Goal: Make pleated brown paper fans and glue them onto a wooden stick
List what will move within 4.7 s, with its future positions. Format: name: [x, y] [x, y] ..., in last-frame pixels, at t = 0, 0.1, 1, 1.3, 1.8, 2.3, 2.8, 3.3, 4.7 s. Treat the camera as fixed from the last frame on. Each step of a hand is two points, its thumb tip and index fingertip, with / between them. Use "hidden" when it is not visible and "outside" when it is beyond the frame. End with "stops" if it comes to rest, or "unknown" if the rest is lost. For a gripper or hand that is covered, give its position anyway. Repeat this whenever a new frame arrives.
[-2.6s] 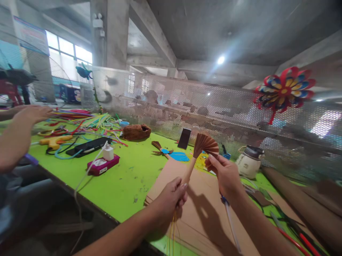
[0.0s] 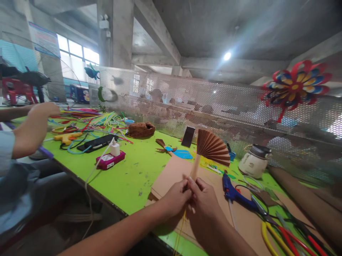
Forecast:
pleated brown paper fan with handle and yellow strings: [198, 156] [199, 156] [203, 155] [212, 154] [218, 154] [222, 153] [222, 153] [220, 153] [209, 145]
left hand: [199, 189]/[199, 191] [198, 192]/[201, 195] [199, 127]/[197, 129] [195, 139]/[191, 141] [198, 150]/[194, 152] [206, 159]/[202, 162] [210, 165]/[205, 167] [211, 167]/[206, 171] [214, 170]/[216, 177]
right hand: [190, 180]/[185, 182] [190, 179]/[185, 181] [195, 180]/[190, 183] [201, 174]/[197, 177] [205, 173]/[200, 175] [208, 171]/[202, 174] [207, 171]/[201, 175] [208, 171]/[201, 177] [211, 168]/[204, 176]

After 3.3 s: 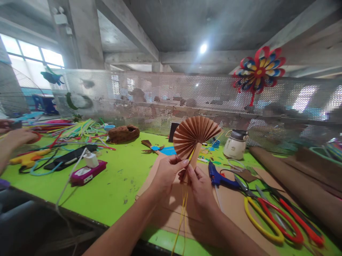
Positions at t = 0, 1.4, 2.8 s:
pleated brown paper fan with handle and yellow strings: [198, 146] [187, 140] [168, 137]
left hand: [190, 162]/[188, 166] [194, 164]/[197, 170] [177, 156]/[178, 158]
right hand: [189, 166]/[183, 173] [191, 163]/[186, 171] [184, 175]/[184, 179]

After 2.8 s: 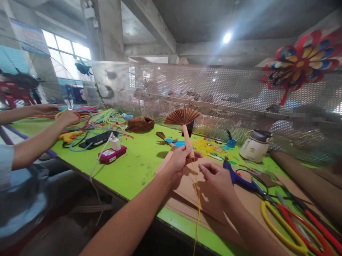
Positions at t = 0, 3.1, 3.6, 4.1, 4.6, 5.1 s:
pleated brown paper fan with handle and yellow strings: [185, 129] [184, 126] [186, 126] [187, 125] [198, 127] [205, 130]
left hand: [192, 148]/[194, 150] [190, 145]/[190, 147] [191, 147]/[191, 149] [194, 146]/[194, 149] [204, 152]/[203, 155] [210, 158]/[208, 161]

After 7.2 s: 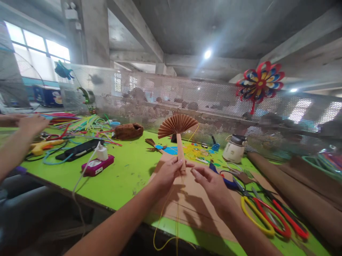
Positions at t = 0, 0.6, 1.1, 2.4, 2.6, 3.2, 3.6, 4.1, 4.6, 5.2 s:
pleated brown paper fan with handle and yellow strings: [178, 137] [182, 140] [177, 137] [178, 139] [177, 142] [176, 144] [178, 155] [175, 144] [177, 142] [173, 144]
left hand: [186, 160]/[189, 163] [187, 161]/[190, 164] [183, 156]/[187, 160] [183, 154]/[184, 158] [180, 149]/[181, 153] [178, 149]/[179, 151] [180, 159]/[182, 161] [178, 149]/[180, 149] [177, 146]/[181, 146] [175, 148]/[177, 149]
right hand: [193, 173]/[191, 173] [180, 170]/[181, 176] [189, 176]/[184, 179] [180, 176]/[182, 186] [177, 183]/[179, 192] [174, 202]/[180, 213] [212, 147]/[213, 150] [171, 180]/[170, 182] [181, 179]/[178, 189] [186, 202]/[186, 209]

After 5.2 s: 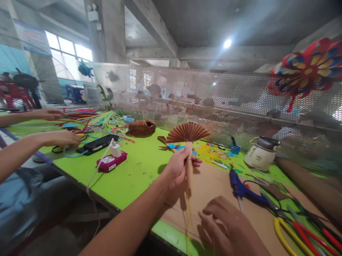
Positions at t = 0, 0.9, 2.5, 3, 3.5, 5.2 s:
pleated brown paper fan with handle and yellow strings: [189, 145] [187, 150] [205, 159] [206, 162] [193, 156] [187, 157]
left hand: [190, 150]/[193, 151] [190, 153]/[190, 154] [212, 170]/[210, 175] [210, 170]/[207, 173] [191, 154]/[193, 157] [187, 158]/[180, 158]
right hand: [205, 217]/[204, 225] [192, 193]/[193, 198] [201, 157]/[204, 159] [208, 152]/[206, 164] [196, 199]/[190, 197] unknown

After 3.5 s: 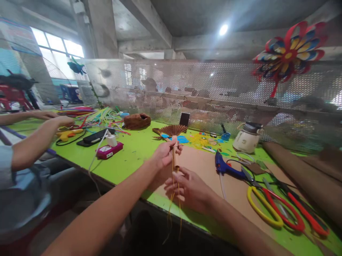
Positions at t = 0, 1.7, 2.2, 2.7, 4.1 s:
left hand: [176, 140]/[178, 142] [174, 144]/[169, 145] [176, 141]/[175, 139] [193, 149]/[193, 151] [196, 183]/[196, 185]

